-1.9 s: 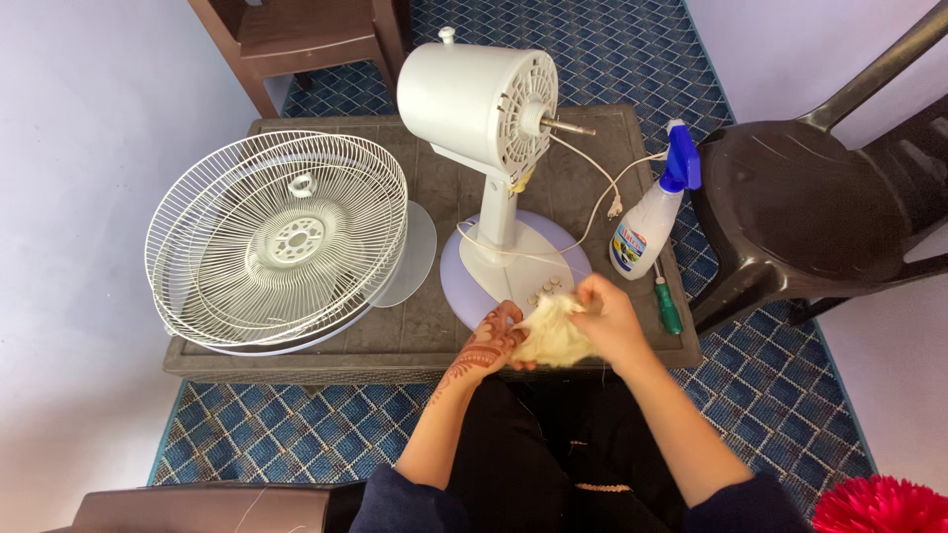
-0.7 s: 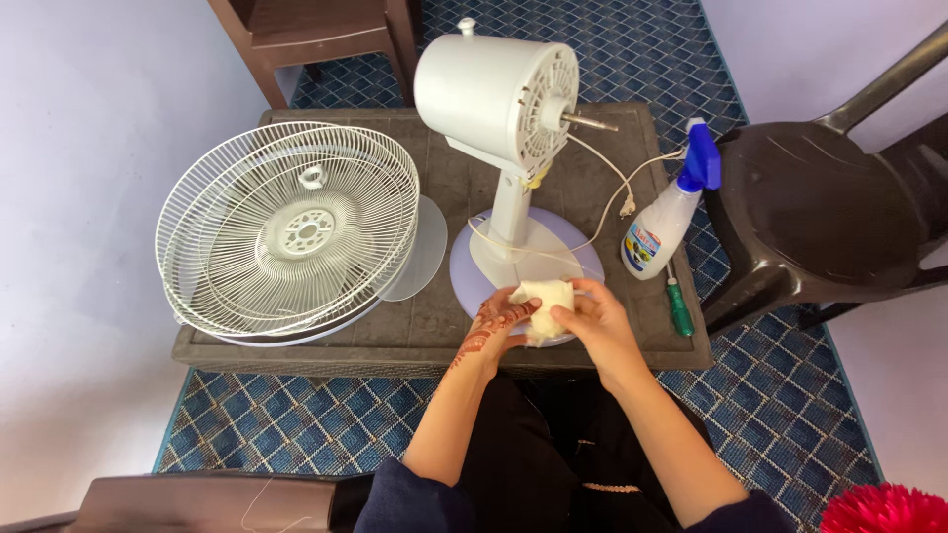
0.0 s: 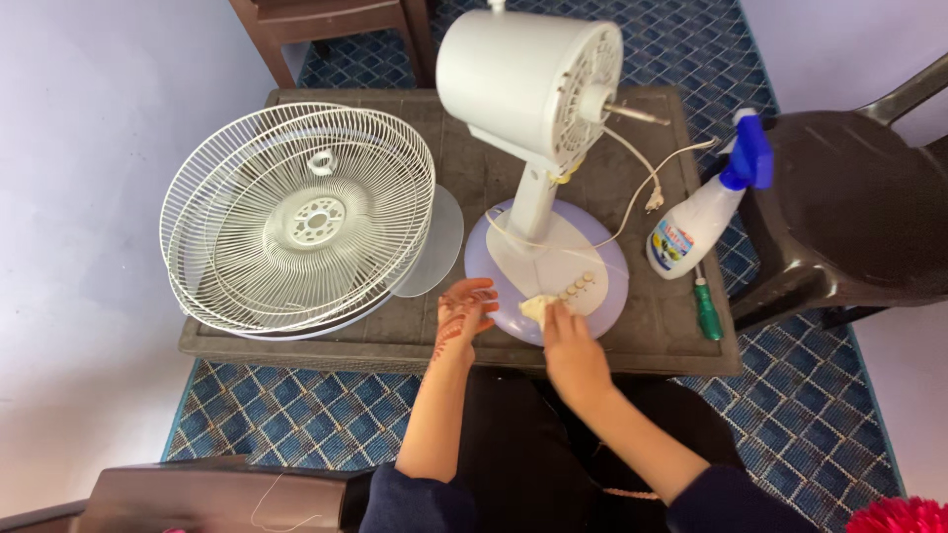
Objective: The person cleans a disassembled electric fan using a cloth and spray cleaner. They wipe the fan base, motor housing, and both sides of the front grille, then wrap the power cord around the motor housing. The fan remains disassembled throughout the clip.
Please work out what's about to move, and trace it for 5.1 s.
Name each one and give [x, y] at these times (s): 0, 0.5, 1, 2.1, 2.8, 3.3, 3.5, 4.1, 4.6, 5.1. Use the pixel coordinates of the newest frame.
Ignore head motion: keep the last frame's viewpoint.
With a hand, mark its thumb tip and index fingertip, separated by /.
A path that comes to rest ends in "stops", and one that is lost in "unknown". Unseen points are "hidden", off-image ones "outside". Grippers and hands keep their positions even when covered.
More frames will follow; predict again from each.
pale yellow cloth: [539, 309] [511, 264] [523, 276] [531, 248] [500, 231] [533, 192] [532, 191] [532, 190] [537, 187] [532, 210]
left hand: [481, 292]/[489, 283] [475, 292]/[485, 283] [476, 288]/[488, 283] [520, 322]/[519, 282] [507, 233]/[495, 225] [540, 205]/[530, 184] [544, 201]/[532, 184] [539, 195]/[532, 175] [543, 212]/[532, 182] [521, 186]/[521, 186]
right hand: [553, 343]/[550, 304] [523, 275]/[521, 258] [541, 307]/[531, 276] [537, 258]/[530, 230] [528, 319]/[533, 274] [532, 322]/[534, 285] [532, 322]/[534, 286] [530, 324]/[535, 287] [533, 322]/[537, 286] [527, 321]/[533, 277]

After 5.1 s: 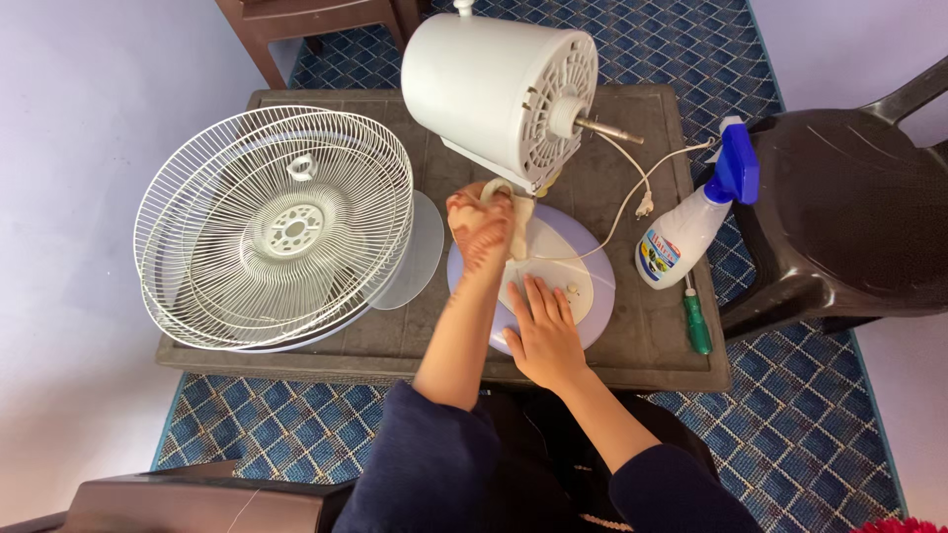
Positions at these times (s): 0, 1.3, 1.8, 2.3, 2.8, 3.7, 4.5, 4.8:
pale yellow cloth: [512, 216] [516, 197] [517, 222] [488, 256] [524, 296] [516, 215] [527, 249] [515, 238]
left hand: [500, 191]/[500, 191] [513, 210]/[513, 188] [501, 190]/[502, 188] [465, 229]/[469, 235] [488, 292]/[480, 294] [488, 351]/[483, 302] stops
right hand: [508, 331]/[513, 286] [509, 332]/[518, 290] [509, 329]/[516, 283] [509, 333]/[517, 287] [530, 304]/[546, 295] [522, 231]/[537, 203] [553, 229]/[545, 212] [536, 251]/[537, 211]

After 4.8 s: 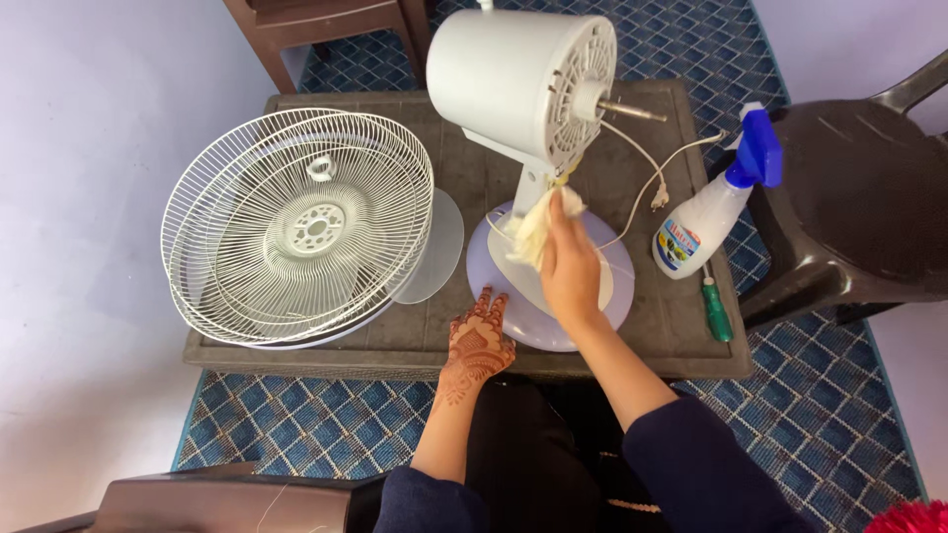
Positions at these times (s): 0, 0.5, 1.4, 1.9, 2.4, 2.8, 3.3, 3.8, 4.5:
pale yellow cloth: [535, 230] [540, 245] [487, 240] [555, 287] [567, 322] [626, 296] [597, 261] [587, 279] [609, 275]
left hand: [509, 344]/[503, 293] [506, 339]/[504, 292] [491, 316]/[485, 299] [493, 323]/[489, 311] [500, 321]/[499, 291] [516, 337]/[518, 291] stops
right hand: [556, 242]/[557, 203] [551, 233]/[556, 215] [468, 268]/[471, 230] [537, 320]/[549, 277] [555, 352]/[543, 308] [627, 305]/[630, 280] [554, 262]/[565, 225] [560, 300]/[570, 261] [596, 294]/[612, 262]

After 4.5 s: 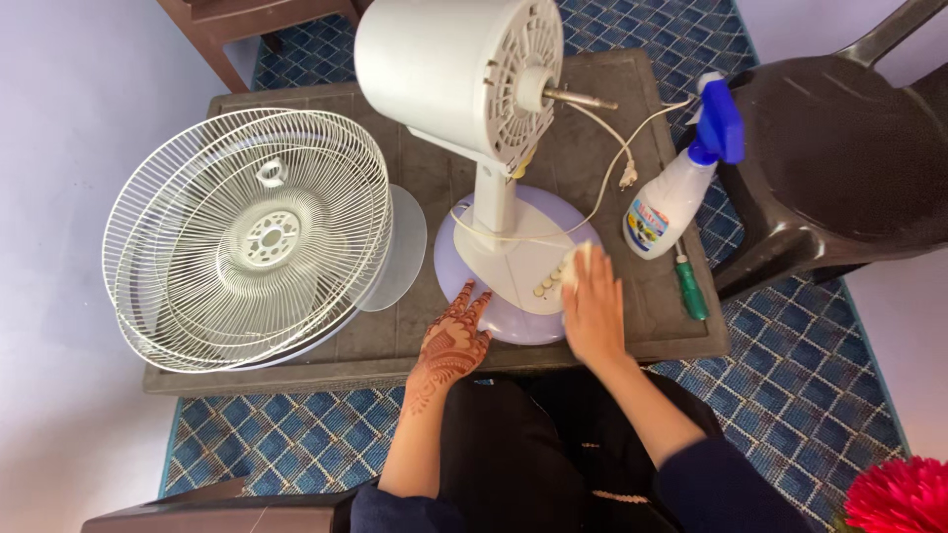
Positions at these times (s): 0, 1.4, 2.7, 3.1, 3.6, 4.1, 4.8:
pale yellow cloth: [578, 266] [569, 285] [547, 259] [518, 241] [571, 248] outside outside
white fan body with lavender base: [492, 157] [492, 157] [492, 157] [492, 157] [492, 157] [492, 157] [469, 159]
left hand: [487, 336]/[487, 291] [528, 353]/[508, 287] [511, 348]/[506, 287] [513, 350]/[507, 288] [513, 351]/[508, 289] [391, 39]/[386, 3] outside
right hand: [566, 287]/[581, 252] [573, 327]/[557, 292] [557, 304]/[538, 270] [523, 260]/[517, 234] [577, 258]/[576, 239] [467, 83]/[444, 33] [446, 87]/[437, 37]

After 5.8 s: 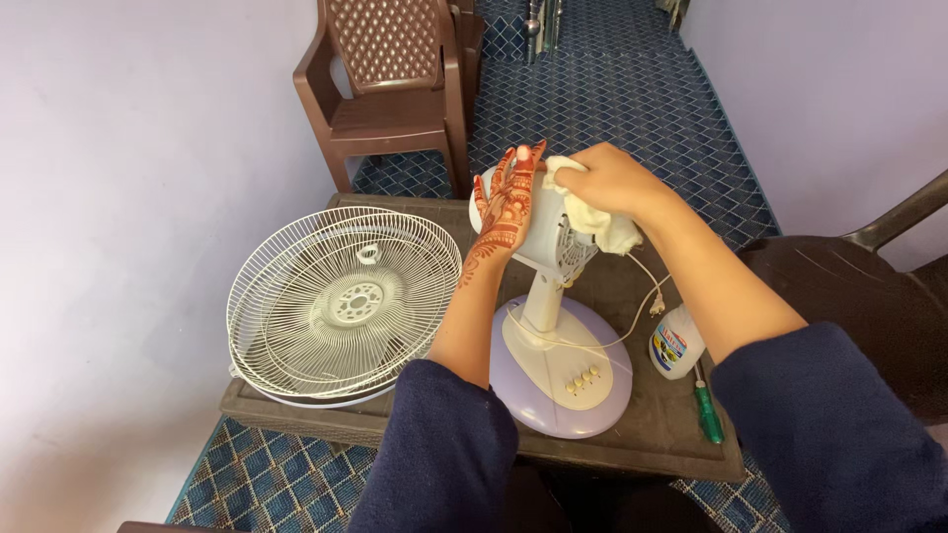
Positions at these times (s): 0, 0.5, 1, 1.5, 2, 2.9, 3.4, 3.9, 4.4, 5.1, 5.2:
pale yellow cloth: [590, 210] [591, 213] [593, 215] [570, 210] [571, 173] [611, 233] [587, 224] [591, 222] [591, 224] [587, 222] [584, 220]
right hand: [558, 185]/[557, 186] [557, 179]/[558, 176] [549, 181]/[551, 183] [548, 189]/[570, 180] [560, 215]/[557, 196] [617, 210]/[619, 211] [599, 239]/[604, 209] [600, 230]/[607, 219] [597, 219]/[611, 220] [592, 211]/[607, 220] [593, 227]/[607, 209]

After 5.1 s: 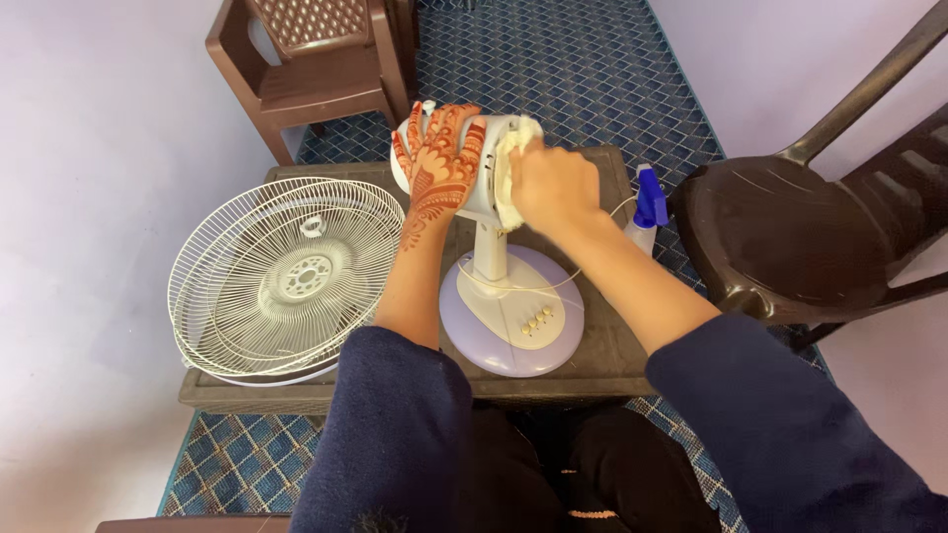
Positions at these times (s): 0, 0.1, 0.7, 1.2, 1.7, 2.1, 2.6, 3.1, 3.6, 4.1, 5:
pale yellow cloth: [512, 172] [508, 170] [508, 175] [521, 186] [547, 240] [558, 280] [596, 289] [538, 293] [508, 249] [513, 253] [554, 187]
white fan body with lavender base: [489, 219] [488, 220] [494, 222] [492, 228] [506, 275] [508, 287] [506, 287] [498, 298] [491, 296] [490, 296] [520, 289]
left hand: [480, 127]/[478, 113] [480, 125]/[478, 114] [482, 128]/[481, 114] [491, 141]/[488, 120] [512, 213]/[495, 164] [446, 172]/[383, 134] [469, 169]/[441, 147] [483, 183]/[464, 170] [492, 178]/[470, 167] [501, 171]/[476, 161] [527, 183]/[504, 169]
right hand: [515, 160]/[533, 168] [517, 176]/[530, 157] [530, 189]/[531, 159] [523, 189]/[545, 154] [545, 264]/[567, 222] [556, 310]/[582, 270] [612, 302]/[612, 269] [514, 316]/[501, 250] [506, 274]/[520, 219] [510, 305]/[523, 239] [572, 172]/[566, 194]

